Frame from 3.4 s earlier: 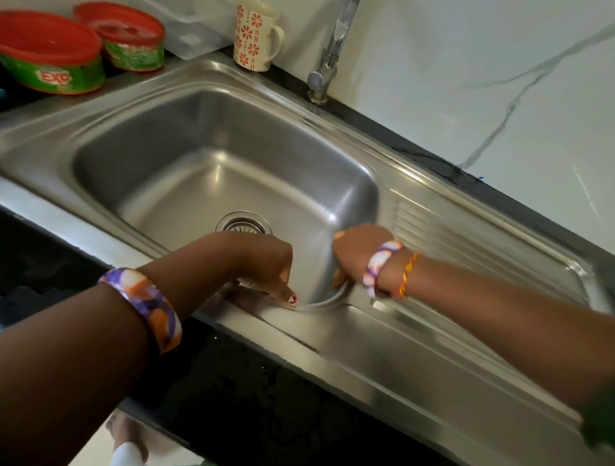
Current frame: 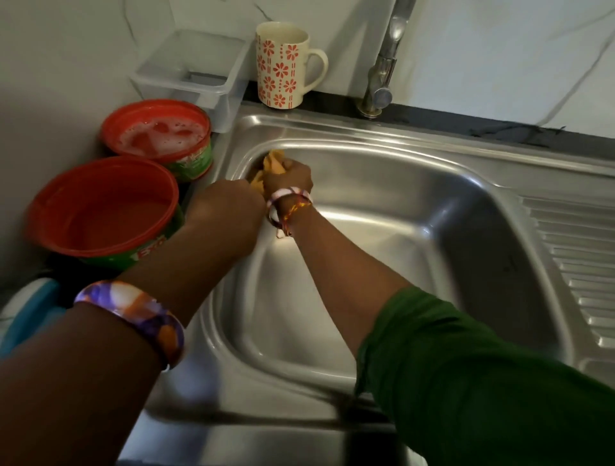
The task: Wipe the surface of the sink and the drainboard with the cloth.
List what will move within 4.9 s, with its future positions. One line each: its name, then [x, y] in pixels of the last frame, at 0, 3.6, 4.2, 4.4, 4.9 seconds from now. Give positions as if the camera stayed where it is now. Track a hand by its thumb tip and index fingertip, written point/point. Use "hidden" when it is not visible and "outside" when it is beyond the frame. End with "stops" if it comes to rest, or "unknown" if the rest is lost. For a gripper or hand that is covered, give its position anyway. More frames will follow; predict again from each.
orange cloth: [270, 169] [263, 195] [313, 219] [320, 235] [402, 258]
left hand: [241, 211]/[241, 206] [229, 240]/[230, 220] [288, 190]/[288, 217] [316, 190]/[300, 221] [383, 224]/[408, 251]
right hand: [264, 167]/[257, 173] [265, 198]/[260, 194] [324, 212]/[320, 207] [335, 200]/[326, 210] [461, 273]/[439, 233]

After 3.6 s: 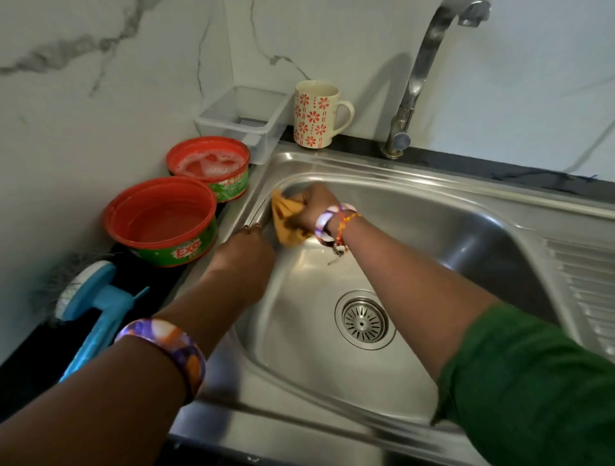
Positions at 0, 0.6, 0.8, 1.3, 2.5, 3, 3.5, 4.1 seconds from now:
orange cloth: [287, 218] [327, 238] [332, 252] [397, 271] [284, 135] [233, 87] [244, 121] [244, 121]
left hand: [252, 251]/[255, 235] [306, 210]/[305, 236] [327, 209]/[316, 240] [377, 235]/[402, 263] [266, 91]/[269, 100] [207, 83]/[216, 92] [185, 48]/[195, 48] [105, 268]/[99, 285]
right hand: [288, 220]/[285, 216] [336, 231]/[332, 226] [346, 221]/[337, 229] [452, 288]/[431, 250] [294, 132]/[292, 128] [244, 89]/[251, 98] [248, 75]/[231, 66] [220, 329]/[201, 322]

